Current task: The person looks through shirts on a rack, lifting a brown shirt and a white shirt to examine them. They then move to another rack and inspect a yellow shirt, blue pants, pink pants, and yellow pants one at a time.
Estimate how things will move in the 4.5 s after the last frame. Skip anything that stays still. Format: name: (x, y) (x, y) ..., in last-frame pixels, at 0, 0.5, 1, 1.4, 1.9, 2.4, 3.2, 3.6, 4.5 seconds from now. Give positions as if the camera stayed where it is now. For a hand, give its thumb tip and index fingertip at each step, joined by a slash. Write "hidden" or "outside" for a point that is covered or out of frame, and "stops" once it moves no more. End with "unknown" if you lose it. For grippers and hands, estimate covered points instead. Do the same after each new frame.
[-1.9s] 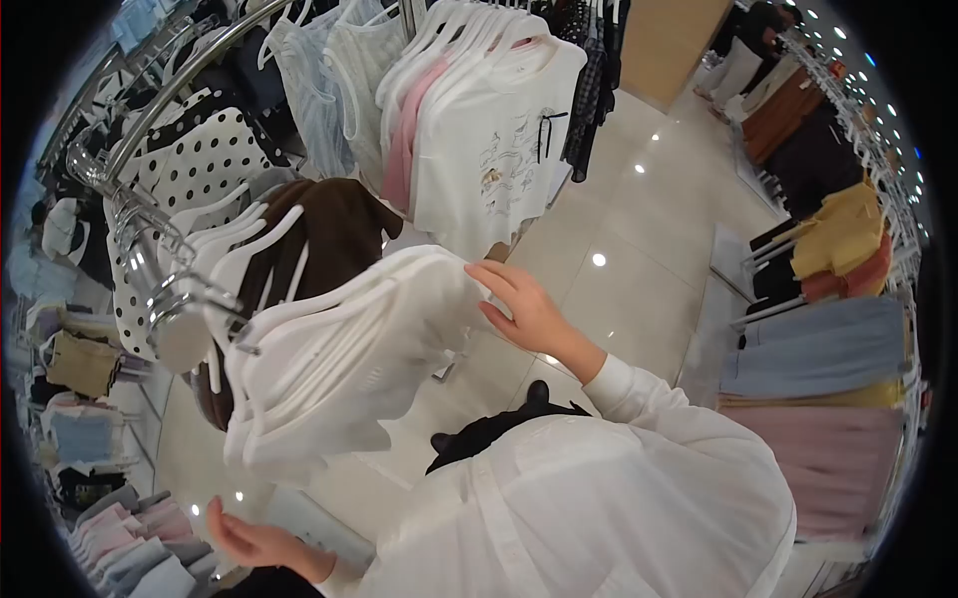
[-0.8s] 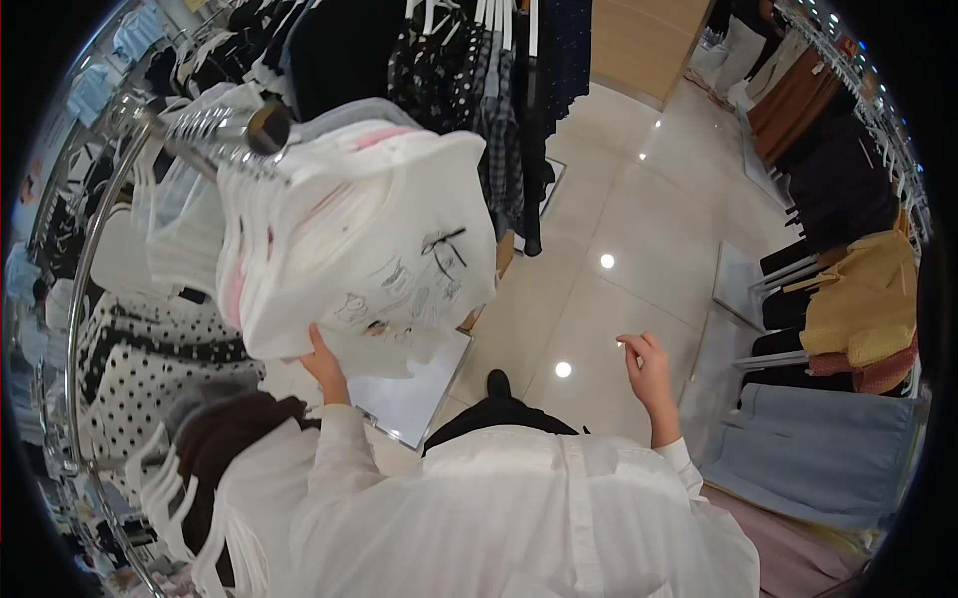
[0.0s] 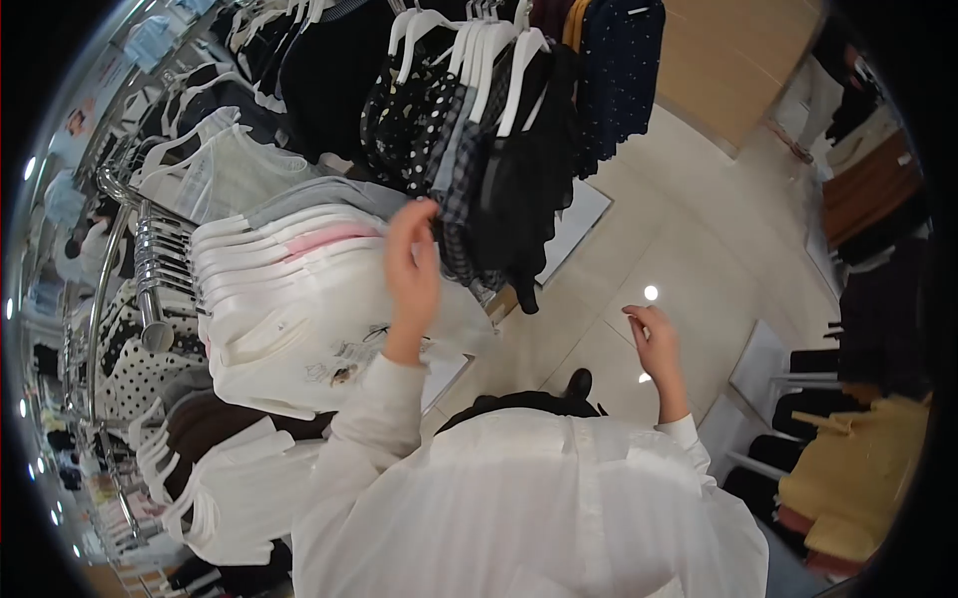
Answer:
light blue plaid shirt: (448, 157) (448, 157) (469, 154) (486, 158) (441, 202) (481, 237) (455, 235) (460, 212) (596, 87)
dark plaid shirt: (461, 194) (461, 194) (461, 194) (461, 194) (462, 226) (512, 245) (502, 236) (493, 224) (581, 114)
black top: (521, 187) (521, 187) (521, 187) (552, 178) (528, 213) (548, 215) (549, 209) (541, 240) (517, 202)
left hand: (428, 228)/(431, 207) (451, 183)/(439, 165) (460, 196)/(415, 169) (474, 210)/(431, 205) (467, 289)/(443, 283) (472, 320)/(462, 320) (446, 307)/(429, 296) (447, 271)/(414, 268) (482, 128)/(443, 92)
right hand: (633, 321)/(629, 314) (665, 241)/(659, 236) (630, 103)/(624, 89) (538, 24)/(526, 16) (523, 34)/(508, 32) (526, 44)/(513, 41) (534, 61)/(519, 47) (537, 57)/(527, 64) (636, 101)/(627, 107)

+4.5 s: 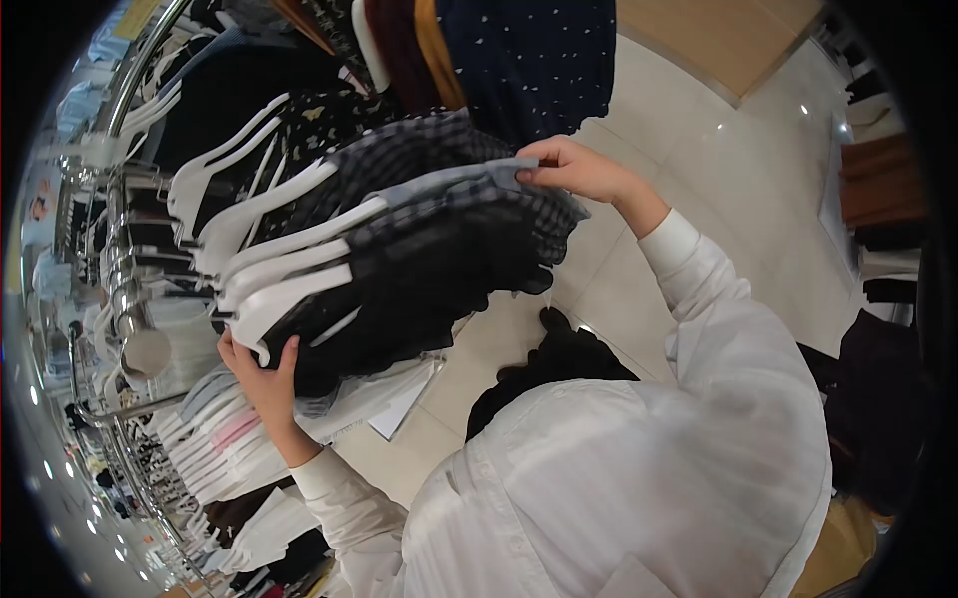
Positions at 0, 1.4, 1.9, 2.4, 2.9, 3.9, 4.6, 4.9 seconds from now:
light blue plaid shirt: (442, 182) (424, 166) (491, 200) hidden hidden hidden hidden hidden
dark plaid shirt: (442, 209) (364, 219) (325, 242) hidden hidden hidden hidden hidden
black top: (412, 292) (412, 277) (422, 261) (422, 261) (422, 261) hidden hidden hidden
left hand: (290, 338)/(235, 318) (279, 346)/(263, 344) (310, 391)/(269, 374) (294, 380)/(270, 361) (535, 497)/(547, 483) outside outside outside
right hand: (520, 184)/(510, 189) (534, 221)/(539, 219) (483, 344)/(480, 301) (578, 479)/(586, 460) (648, 543)/(659, 533) outside outside outside

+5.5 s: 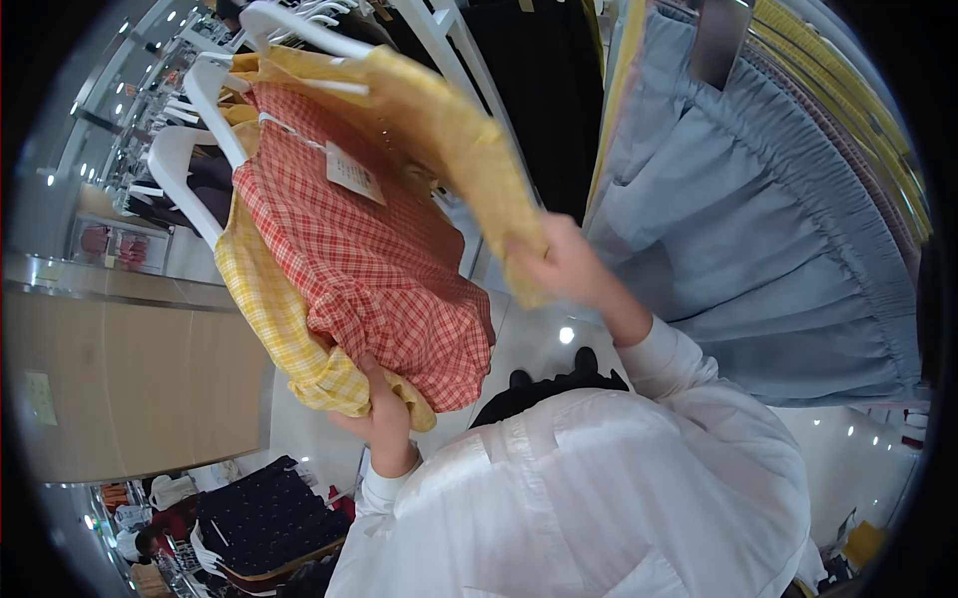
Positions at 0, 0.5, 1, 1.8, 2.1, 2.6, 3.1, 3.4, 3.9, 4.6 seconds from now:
yellow gingham blouse: (284, 321) (296, 266) (317, 237) (347, 210) (376, 238) stops
red plaid blouse: (367, 269) (343, 209) (344, 220) (378, 169) (464, 174) stops
yellow gingham blouse: (442, 142) (428, 211) (430, 222) (521, 110) stops
light blue pants: (756, 239) (756, 239) (756, 239) (756, 239) (756, 239) (701, 250) (640, 348) (671, 276) (714, 259) (700, 242)
pink pants: (831, 142) (831, 142) (831, 142) (831, 142) (831, 142) (831, 142) (831, 142) (831, 142) (804, 360) (796, 425)
left hand: (366, 360)/(341, 348) (427, 321)/(401, 299) (444, 313)/(422, 291) (468, 328)/(470, 304) (551, 427)/(568, 408) (742, 495)/(780, 455) (705, 469)/(756, 445) (708, 471)/(750, 461) (739, 466)/(765, 448) (715, 437)/(739, 413)
right hand: (512, 256)/(501, 237) (477, 375)/(444, 356) (545, 348)/(528, 311) (739, 445)/(771, 437) (778, 444)/(812, 431) (727, 462)/(744, 440) (807, 439)/(837, 419) (808, 444)/(824, 419) (780, 427)/(794, 390) (802, 473)/(816, 458)

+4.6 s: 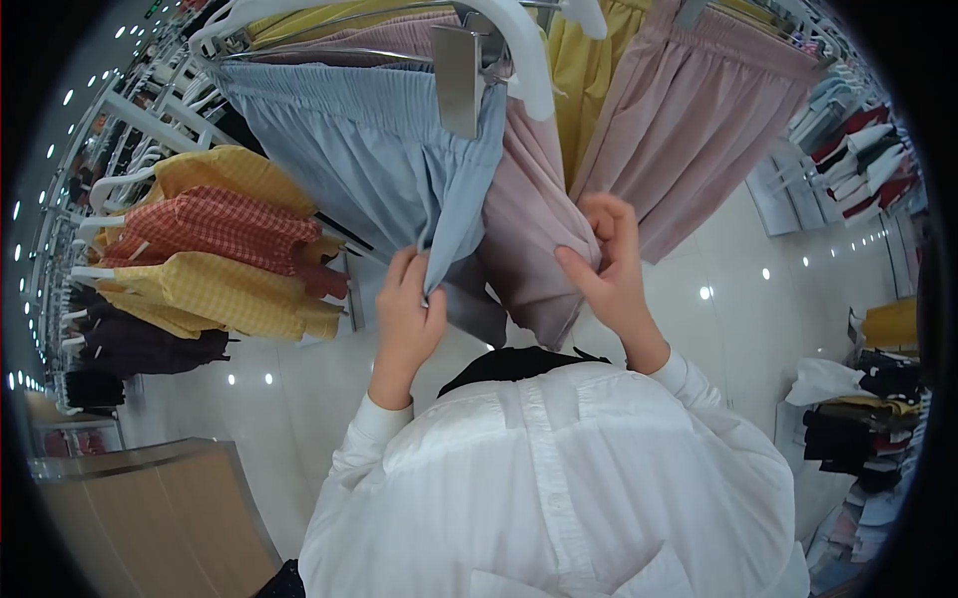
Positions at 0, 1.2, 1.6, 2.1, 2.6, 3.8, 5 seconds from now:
light blue pants: (389, 172) (406, 166) (411, 164) (448, 199) (450, 237) (380, 194) (384, 184)
pink pants: (531, 224) (504, 264) (493, 286) (518, 297) (545, 284) (466, 339) (484, 270)
yellow pants: (569, 105) (569, 105) (569, 105) (569, 105) (569, 105) (569, 105) (506, 296)
left hand: (436, 285)/(434, 251) (425, 340)/(413, 343) (414, 324)/(412, 317) (477, 367)/(470, 355) (536, 379)/(532, 363) (452, 409)/(450, 415) (512, 374)/(498, 354)
right hand: (563, 252)/(571, 227) (554, 307)/(550, 292) (556, 309)/(560, 306) (524, 351)/(526, 337) (548, 383)/(548, 376) (564, 267)/(570, 224) (524, 392)/(512, 382)

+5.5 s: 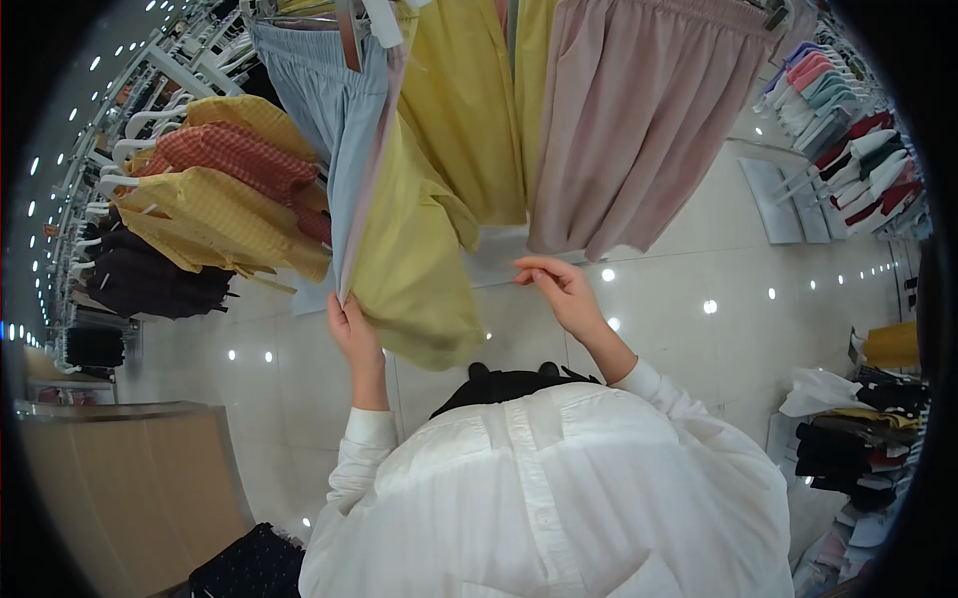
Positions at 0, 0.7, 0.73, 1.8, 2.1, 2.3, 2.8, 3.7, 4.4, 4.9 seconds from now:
light blue pants: (332, 127) (333, 121) (335, 122) (427, 172) (446, 218) (432, 258) (442, 237) (425, 274) (392, 321) (410, 331)
pink pants: (374, 164) (392, 168) (397, 169) (496, 175) (529, 254) (454, 314) (472, 330) (471, 306) (440, 354) (488, 376)
yellow pants: (412, 247) (442, 258) (447, 259) (503, 190) (522, 279) (448, 366) (501, 332) (444, 249) (354, 382) (223, 278)
left hand: (346, 293)/(355, 280) (402, 289)/(403, 282) (411, 288)/(409, 280) (509, 307)/(504, 306) (416, 287)/(422, 286) (388, 326)/(405, 334) (388, 319)/(428, 301) unknown
right hand: (535, 274)/(518, 266) (569, 279)/(553, 273) (567, 279)/(552, 274) (503, 325)/(509, 322) (490, 327)/(492, 311) (480, 274)/(469, 257) (507, 239)/(476, 241) (527, 265)/(505, 246) (490, 381)/(464, 328) (544, 358)/(530, 302)

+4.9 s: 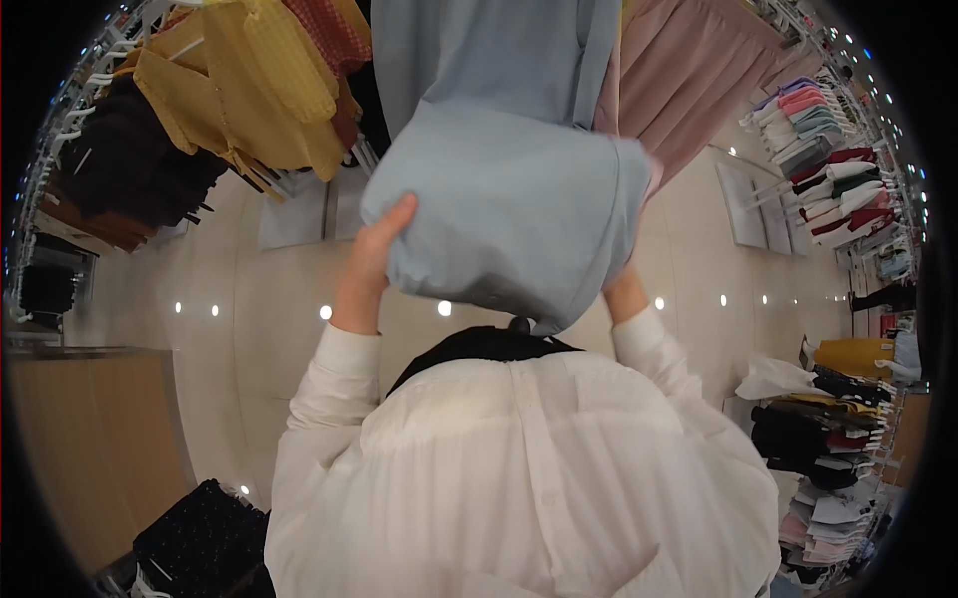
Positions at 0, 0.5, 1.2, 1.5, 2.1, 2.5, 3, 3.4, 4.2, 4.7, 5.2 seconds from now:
light blue pants: (501, 172) (489, 167) (490, 202) (479, 199) (478, 185) (471, 188) (497, 200) (512, 185) (511, 160) (528, 159) (522, 168)
pink pants: (636, 172) (589, 140) (569, 99) stops
left hand: (408, 196)/(417, 182) (421, 157)/(456, 157) (335, 251)/(408, 221) (403, 271)/(424, 233) (374, 244)/(365, 245) (341, 225)/(369, 211) (377, 238)/(391, 230) (390, 220)/(406, 196) (418, 202)/(418, 177) (426, 191)/(422, 163) (434, 199)/(428, 172)
right hand: (633, 207)/(600, 179) (520, 280)/(521, 243) (647, 165)/(592, 143) (626, 209)/(567, 193) (579, 211)/(567, 179) (591, 211)/(586, 176) (637, 217)/(630, 179) (643, 204)/(631, 168) (646, 161)/(638, 129) (653, 161)/(645, 127) (653, 162)/(637, 139)

